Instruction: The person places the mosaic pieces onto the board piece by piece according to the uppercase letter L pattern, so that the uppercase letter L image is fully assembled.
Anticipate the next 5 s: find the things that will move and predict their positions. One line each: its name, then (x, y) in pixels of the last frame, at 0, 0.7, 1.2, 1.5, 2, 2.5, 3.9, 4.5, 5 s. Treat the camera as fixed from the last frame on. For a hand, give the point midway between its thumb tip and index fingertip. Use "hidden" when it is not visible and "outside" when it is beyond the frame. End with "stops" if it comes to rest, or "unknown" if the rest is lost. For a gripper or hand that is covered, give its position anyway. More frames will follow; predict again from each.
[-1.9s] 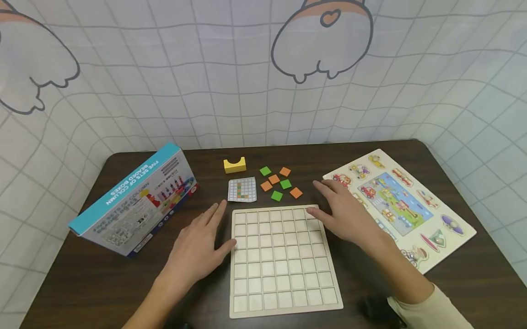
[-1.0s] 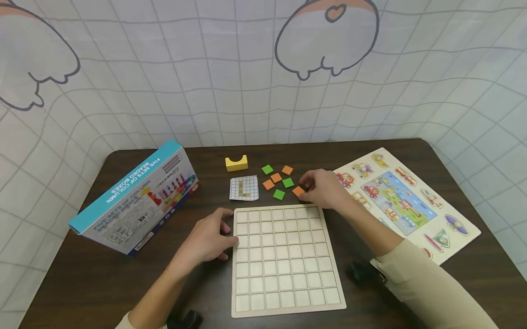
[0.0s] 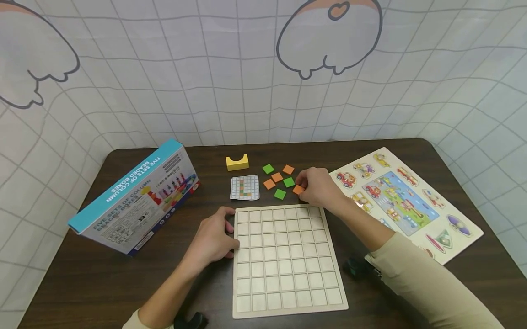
orange square mosaic tile: (298, 190) (299, 189) (301, 189) (297, 192) (290, 198) (281, 210) (268, 225) stops
right hand: (297, 190) (298, 189) (299, 188) (296, 191) (289, 198) (281, 209) (269, 225) (269, 224) (271, 215)

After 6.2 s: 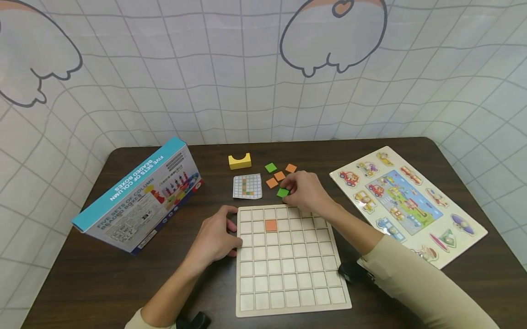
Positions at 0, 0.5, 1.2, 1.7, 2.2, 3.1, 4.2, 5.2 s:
green square mosaic tile: (282, 193) (284, 193) (284, 197) (281, 206) (278, 216) (272, 236) stops
right hand: (282, 193) (284, 192) (284, 197) (281, 206) (279, 216) (273, 235) (272, 236) (277, 217)

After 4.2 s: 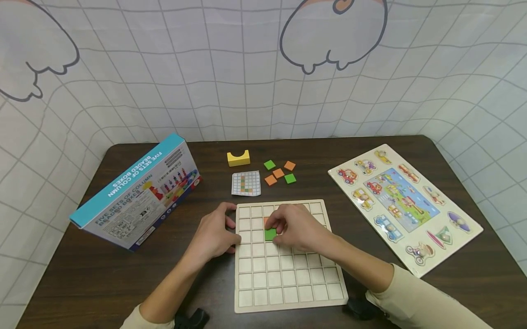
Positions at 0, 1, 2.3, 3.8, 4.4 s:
right hand: (271, 233) (275, 214) (289, 166) stops

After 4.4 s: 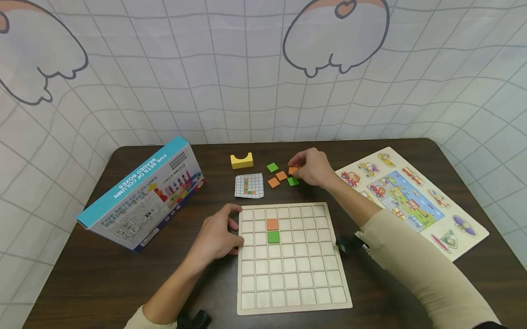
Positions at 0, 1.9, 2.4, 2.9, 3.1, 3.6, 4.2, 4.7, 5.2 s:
orange square mosaic tile: (293, 170) (287, 210) (283, 225) (279, 238) (277, 243) (274, 249) stops
right hand: (291, 171) (284, 210) (281, 225) (276, 237) (274, 241) (273, 247) (273, 247) (272, 245) (280, 224)

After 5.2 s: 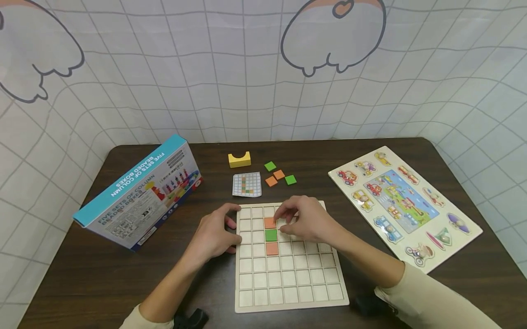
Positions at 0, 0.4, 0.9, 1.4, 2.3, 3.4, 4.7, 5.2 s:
green square mosaic tile: (291, 179) (291, 179) (291, 179) (290, 180) (290, 180) (292, 183) (285, 207) (282, 219)
right hand: (278, 222) (284, 206) (287, 192) (288, 182) (286, 180) (287, 183) (281, 208) (278, 220)

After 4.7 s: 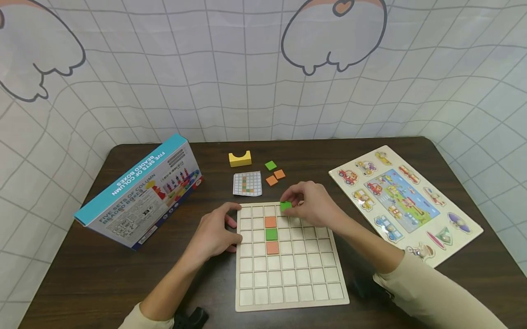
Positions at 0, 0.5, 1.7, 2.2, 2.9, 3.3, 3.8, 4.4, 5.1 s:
green square mosaic tile: (286, 207) (283, 219) (274, 250) (273, 261) stops
right hand: (281, 207) (279, 220) (273, 250) (274, 257) (275, 259) (275, 259) (275, 255) (278, 231) (281, 200)

